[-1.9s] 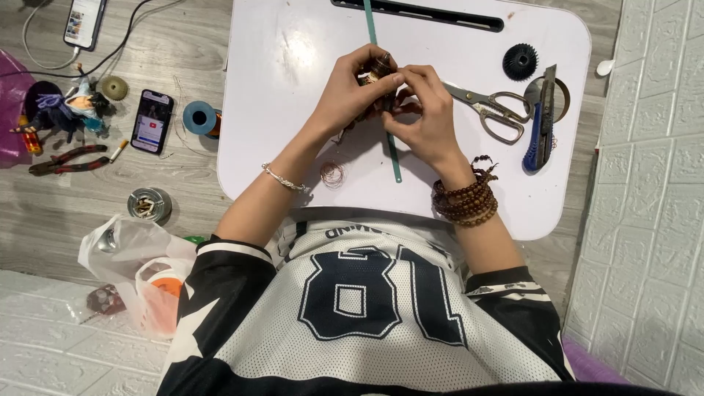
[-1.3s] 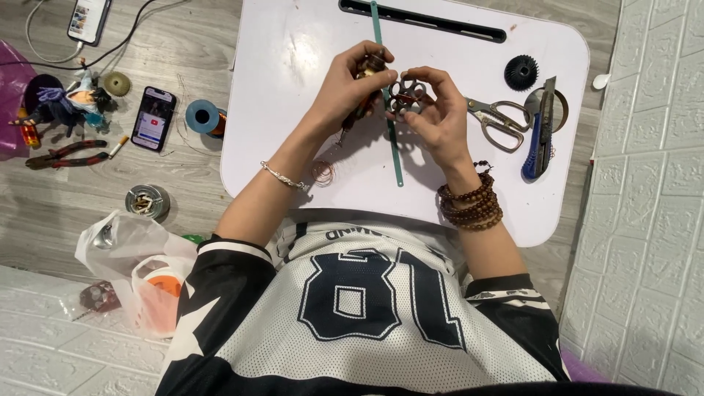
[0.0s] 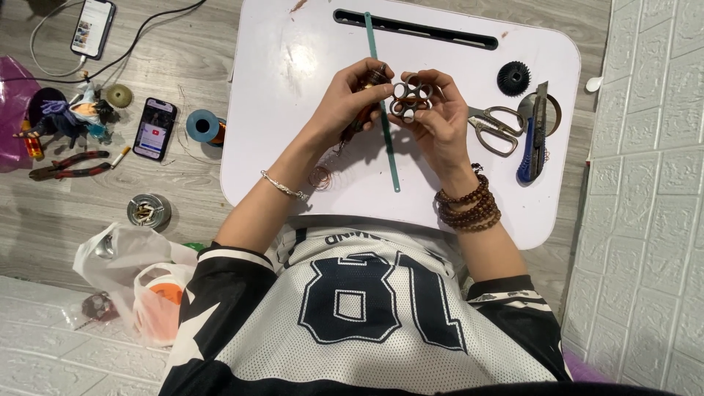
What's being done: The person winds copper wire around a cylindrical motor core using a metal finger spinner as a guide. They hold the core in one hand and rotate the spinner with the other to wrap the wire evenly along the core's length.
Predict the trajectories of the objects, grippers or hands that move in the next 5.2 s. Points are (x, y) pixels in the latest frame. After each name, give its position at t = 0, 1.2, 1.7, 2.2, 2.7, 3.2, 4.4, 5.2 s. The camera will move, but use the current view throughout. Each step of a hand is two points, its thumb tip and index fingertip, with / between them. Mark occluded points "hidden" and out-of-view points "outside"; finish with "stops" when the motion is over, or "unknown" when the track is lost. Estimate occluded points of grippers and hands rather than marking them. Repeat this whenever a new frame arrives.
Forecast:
metal multi-ring finger spinner: (410, 99) (404, 104) (402, 97) (402, 95) (402, 95) (402, 94) (395, 103) (404, 92)
left hand: (392, 90)/(393, 78) (401, 91)/(399, 79) (384, 73)/(382, 68) (381, 70)/(381, 69) (380, 68)/(381, 68) (380, 70)/(381, 70) (398, 83)/(395, 74) (383, 69)/(383, 62)
right hand: (419, 114)/(420, 73) (390, 122)/(398, 87) (400, 122)/(410, 84) (403, 118)/(413, 83) (404, 120)/(413, 83) (404, 118)/(415, 82) (377, 125)/(396, 85) (422, 106)/(422, 86)

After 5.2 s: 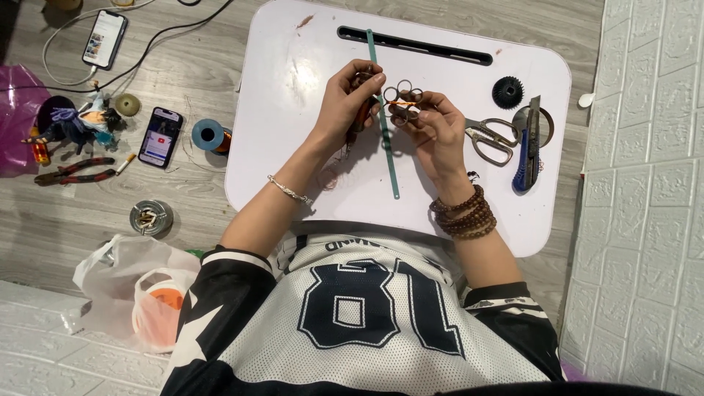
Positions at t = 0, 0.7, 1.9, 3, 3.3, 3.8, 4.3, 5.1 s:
cylindrical motor core with copper wire: (361, 103) (368, 108) (373, 106) (378, 103) (377, 103) (368, 109) (363, 113) (359, 116)
metal multi-ring finger spinner: (403, 101) (394, 109) (389, 116) (397, 111) (395, 112) (391, 110) (394, 113) (411, 110)
left hand: (383, 79)/(383, 73) (391, 89)/(398, 84) (396, 100)/(402, 92) (402, 106)/(404, 82) (395, 100)/(398, 84) (391, 102)/(392, 93) (387, 96)/(387, 94) (380, 86)/(382, 91)
right hand: (421, 115)/(420, 96) (402, 112)/(392, 95) (383, 133)/(389, 102) (397, 119)/(397, 105) (398, 119)/(395, 109) (401, 111)/(401, 111) (408, 104)/(408, 111) (433, 101)/(431, 106)

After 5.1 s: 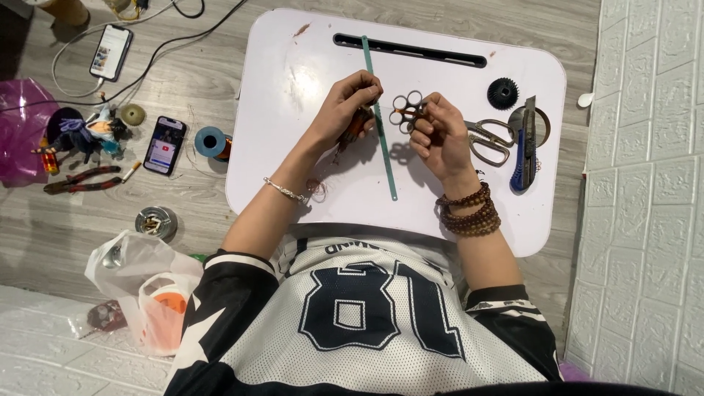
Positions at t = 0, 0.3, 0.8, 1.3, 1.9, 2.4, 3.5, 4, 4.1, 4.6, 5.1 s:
cylindrical motor core with copper wire: (357, 119) (359, 115) (364, 116) (383, 114) (374, 122) (376, 115) (367, 99) (366, 94) (364, 94) (367, 96) (358, 89)
metal multi-ring finger spinner: (408, 112) (410, 111) (410, 113) (410, 108) (399, 114) (402, 115) (426, 104) (427, 100) (427, 101) (412, 117) (412, 115)
left hand: (377, 89)/(380, 95) (386, 101)/(386, 104) (389, 111)/(393, 109) (404, 119)/(412, 84) (393, 106)/(404, 86) (392, 131)/(401, 78) (384, 112)/(388, 75) (381, 100)/(382, 69) (378, 96)/(383, 68) (382, 99)/(391, 76) (376, 93)/(380, 66)
right hand: (430, 103)/(428, 108) (435, 99)/(432, 107) (435, 97)/(430, 104) (419, 100)/(414, 92) (398, 113)/(397, 109) (409, 107)/(401, 117) (429, 99)/(417, 93) (434, 100)/(431, 91) (434, 99)/(428, 91) (419, 114)/(412, 102) (419, 113)/(413, 100)

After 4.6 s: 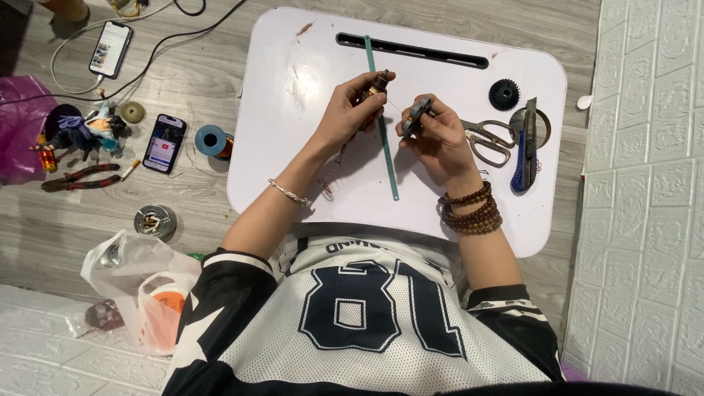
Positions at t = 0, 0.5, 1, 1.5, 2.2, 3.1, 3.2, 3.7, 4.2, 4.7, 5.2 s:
cylindrical motor core with copper wire: (371, 96) (361, 88) (361, 97) (371, 110) (376, 98) (369, 97) (368, 97) (375, 102) (383, 104) (383, 112) (391, 116)
metal multi-ring finger spinner: (416, 118) (416, 116) (393, 123) (396, 139) (407, 121) (403, 118) (402, 119) (404, 115) (407, 107) (409, 108) (412, 119)
left hand: (385, 99)/(395, 76) (380, 93)/(383, 66) (381, 109)/(383, 82) (388, 121)/(388, 97) (392, 105)/(395, 81) (383, 102)/(386, 80) (383, 102)/(387, 80) (391, 110)/(394, 89) (399, 109)/(401, 88) (412, 130)/(405, 79) (402, 118)/(408, 96)
right hand: (423, 115)/(416, 103) (423, 113)/(417, 101) (402, 120)/(402, 107) (404, 140)/(395, 109) (420, 123)/(411, 101) (414, 118)/(406, 95) (415, 118)/(406, 96) (415, 118)/(412, 98) (401, 113)/(403, 86) (407, 122)/(396, 100) (417, 124)/(402, 104)

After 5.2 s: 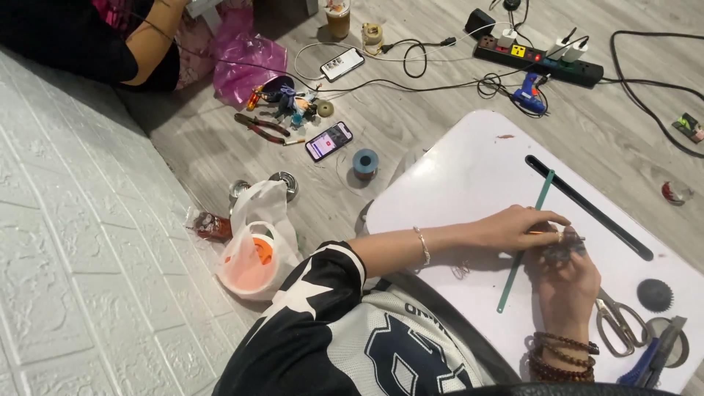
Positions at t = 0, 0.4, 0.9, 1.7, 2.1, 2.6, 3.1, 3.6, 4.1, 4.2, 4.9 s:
cylindrical motor core with copper wire: (541, 231) (545, 233) (544, 218) (544, 213) (543, 216) (545, 214) (551, 214) (551, 210) (548, 198) (545, 199) (534, 191)
metal multi-ring finger spinner: (565, 246) (569, 245) (567, 244) (578, 242) (585, 242) (580, 244) (591, 245) (592, 248) stops
left hand: (554, 240)/(568, 226) (551, 249)/(560, 229) (570, 231)/(567, 224) (555, 226)/(559, 211) (547, 216)/(552, 216) (554, 229)/(564, 215) (557, 220)/(571, 209) (555, 210)/(573, 197) (556, 201)/(565, 188) (553, 195)/(564, 186) (540, 184)/(558, 193)
right hand: (570, 254)/(563, 229) (578, 254)/(569, 226) (574, 250)/(571, 234) (588, 255)/(580, 234) (597, 255)/(596, 234) (599, 250)/(600, 231) (608, 253)/(610, 232) (611, 255)/(610, 234) (608, 257)/(610, 236) (610, 258)/(611, 238) (606, 256)/(603, 236)

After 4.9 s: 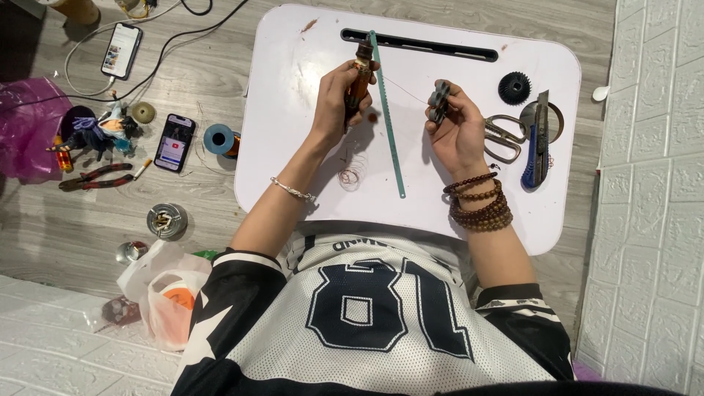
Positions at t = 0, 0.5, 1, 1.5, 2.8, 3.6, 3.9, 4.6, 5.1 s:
cylindrical motor core with copper wire: (357, 81) (354, 78) (357, 70) (356, 69) (354, 74) (377, 101) (387, 111) (389, 114) (385, 108)
metal multi-ring finger spinner: (439, 101) (436, 104) (442, 104) (451, 101) (398, 148) (424, 93) (442, 71) (442, 67) (440, 85)
left hand: (355, 72)/(379, 68) (355, 67)/(361, 69) (363, 64)/(368, 46) (359, 63)/(365, 46) (376, 77)/(367, 78) (403, 113)/(397, 99) (406, 126)/(408, 114) (405, 129)/(411, 116) (402, 119)/(407, 114)
right hand: (451, 97)/(440, 80) (448, 99)/(436, 83) (453, 98)/(441, 82) (463, 97)/(453, 77) (397, 142)/(394, 127) (437, 80)/(437, 77) (460, 60)/(456, 57) (462, 57)/(459, 52) (458, 69)/(452, 64)

